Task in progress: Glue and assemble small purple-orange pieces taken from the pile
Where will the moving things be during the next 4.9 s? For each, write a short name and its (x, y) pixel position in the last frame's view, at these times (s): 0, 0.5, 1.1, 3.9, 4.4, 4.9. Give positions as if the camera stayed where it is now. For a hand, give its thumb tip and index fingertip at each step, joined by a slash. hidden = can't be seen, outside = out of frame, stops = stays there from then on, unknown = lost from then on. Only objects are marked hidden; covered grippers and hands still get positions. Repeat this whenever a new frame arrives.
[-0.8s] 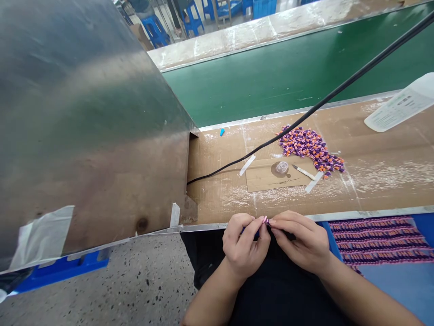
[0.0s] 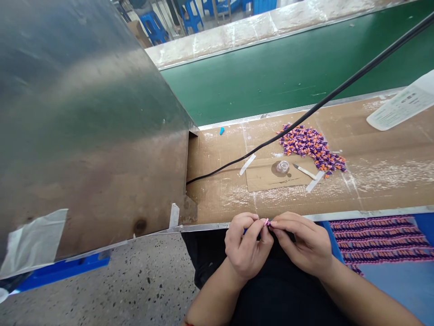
small assembled purple and pink piece: (268, 223) (268, 221) (272, 204) hidden hidden hidden
left hand: (261, 222)/(266, 222) (262, 224)/(267, 220) (252, 219)/(258, 214) unknown
right hand: (277, 227)/(267, 228) (276, 224)/(269, 225) (281, 205)/(271, 206) (396, 187)/(381, 188) (275, 125)/(280, 124) (290, 122)/(283, 125)

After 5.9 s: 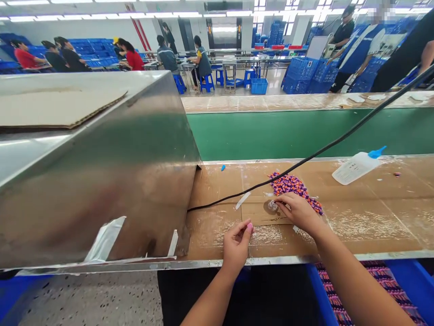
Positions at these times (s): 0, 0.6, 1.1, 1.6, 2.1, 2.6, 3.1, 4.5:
small purple-orange piece: (274, 201) (316, 198) (258, 223) (246, 224) stops
left hand: (251, 226)/(251, 222) (245, 224)/(245, 217) (244, 222)/(246, 221) (242, 221)/(241, 222) (242, 222)/(241, 222) (245, 223)/(243, 224) (236, 229)/(244, 224) (241, 232)/(245, 222)
right hand: (277, 202)/(273, 204) (305, 198)/(301, 196) (257, 224)/(255, 223) (248, 227)/(245, 225) (248, 226)/(243, 224) (249, 225)/(245, 224) (251, 224)/(247, 224) (251, 225)/(249, 224)

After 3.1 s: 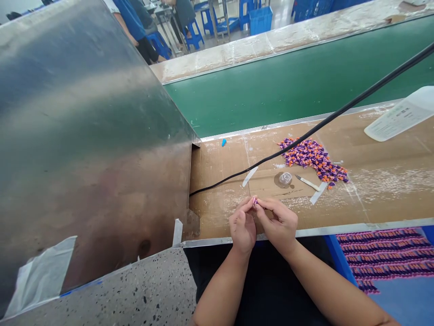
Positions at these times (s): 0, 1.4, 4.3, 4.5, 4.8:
small purple-orange piece: (256, 202) (255, 203) (279, 212) stops
small pink piece: (254, 199) (254, 200) (279, 213) stops
right hand: (258, 204)/(253, 205) (258, 205)/(255, 205) (288, 203)/(279, 195) (289, 204)/(280, 196) (288, 206)/(278, 198)

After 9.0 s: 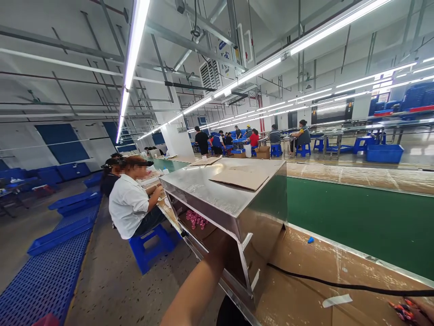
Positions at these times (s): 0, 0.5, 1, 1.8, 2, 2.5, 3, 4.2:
small pink piece: hidden hidden outside (325, 325) (325, 325) (328, 324) outside (331, 319)

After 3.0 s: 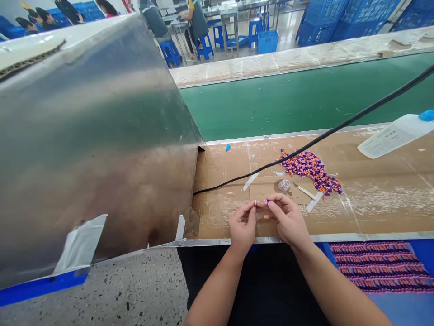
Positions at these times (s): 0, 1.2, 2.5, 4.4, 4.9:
small purple-orange piece: (267, 202) (256, 209) (251, 206) hidden hidden
left hand: (258, 206)/(256, 203) (246, 205)/(246, 202) (248, 209)/(247, 206) unknown
right hand: (267, 201)/(265, 203) (258, 209)/(254, 210) (254, 209)/(248, 210) unknown

